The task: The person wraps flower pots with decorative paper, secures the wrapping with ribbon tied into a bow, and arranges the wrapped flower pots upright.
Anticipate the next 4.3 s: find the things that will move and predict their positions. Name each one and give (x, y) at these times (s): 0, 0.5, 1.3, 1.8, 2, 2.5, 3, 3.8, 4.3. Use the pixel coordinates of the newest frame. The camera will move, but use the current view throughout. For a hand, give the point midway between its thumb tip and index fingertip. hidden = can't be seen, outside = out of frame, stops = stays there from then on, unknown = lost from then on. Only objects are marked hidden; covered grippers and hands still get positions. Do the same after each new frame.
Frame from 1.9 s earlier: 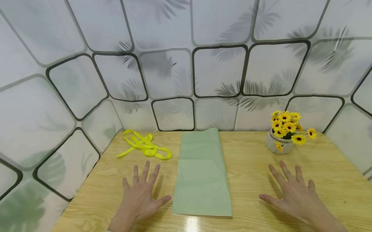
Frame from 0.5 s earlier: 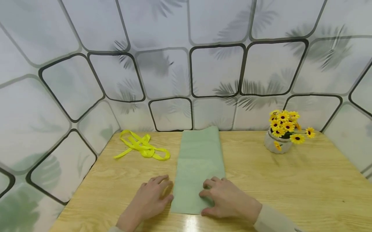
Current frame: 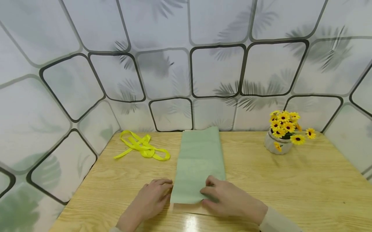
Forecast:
green and peach wrapping paper: (200, 166) (202, 166) (210, 169) (218, 167) (220, 166) (220, 166) (221, 168) (223, 171) (224, 171)
left hand: (173, 191) (176, 199) (175, 199) (171, 199) (171, 200) (171, 200) (180, 195) (184, 198) (184, 199)
right hand: (200, 198) (207, 184) (227, 175) (247, 170) (253, 168) (262, 177) (267, 194) (271, 208) (272, 208)

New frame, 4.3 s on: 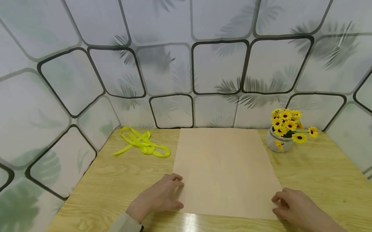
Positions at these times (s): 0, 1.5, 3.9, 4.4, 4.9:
white pot of yellow sunflowers: (283, 132) (283, 132) hidden (271, 131) (252, 130)
right hand: (271, 206) (287, 146) unknown

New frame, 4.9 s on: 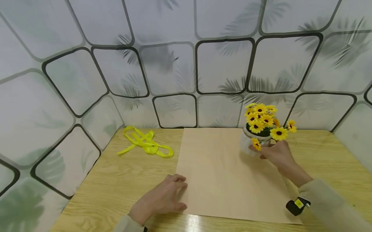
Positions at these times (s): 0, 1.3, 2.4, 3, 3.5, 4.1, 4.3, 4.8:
white pot of yellow sunflowers: (258, 131) (213, 139) (208, 144) stops
right hand: (256, 147) (218, 145) (222, 138) (222, 140) (214, 148) (252, 157) (259, 159) (266, 161)

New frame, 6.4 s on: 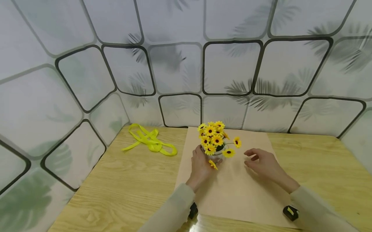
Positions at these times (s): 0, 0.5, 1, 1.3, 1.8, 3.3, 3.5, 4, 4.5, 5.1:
white pot of yellow sunflowers: (213, 144) (213, 144) (212, 144) (208, 141) (208, 138) (194, 146) (193, 147) (190, 149) stops
left hand: (211, 152) (210, 152) (206, 151) (207, 149) (208, 149) (203, 148) (203, 149) (200, 152) (198, 155) (196, 165)
right hand: (244, 158) (225, 148) (223, 149) (221, 145) (220, 141) (206, 141) (205, 143) (202, 143) (202, 146) (201, 146)

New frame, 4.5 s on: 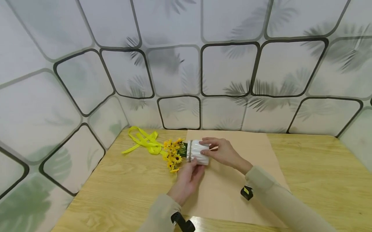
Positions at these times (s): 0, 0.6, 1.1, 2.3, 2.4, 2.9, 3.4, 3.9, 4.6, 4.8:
white pot of yellow sunflowers: (188, 152) (189, 152) (192, 152) (196, 153) stops
left hand: (198, 157) (196, 167) (193, 151) (202, 151) stops
right hand: (201, 147) (200, 148) (201, 148) (272, 159) (272, 162) (272, 163) (274, 161) (277, 163) (280, 156) (280, 152)

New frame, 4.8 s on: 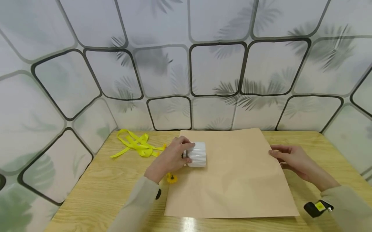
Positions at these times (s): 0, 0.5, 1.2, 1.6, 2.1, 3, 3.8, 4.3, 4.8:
green and peach wrapping paper: (223, 170) (224, 169) (224, 165) (224, 167) (223, 169) (217, 166) (218, 166) (210, 170) (202, 171)
left hand: (194, 152) (194, 152) (194, 152) (194, 151) (194, 151) (194, 151) (213, 189) (194, 147) (188, 156)
right hand: (269, 149) (268, 146) (255, 123) (261, 141) (262, 152) (230, 130) (232, 131) (202, 130) (193, 126)

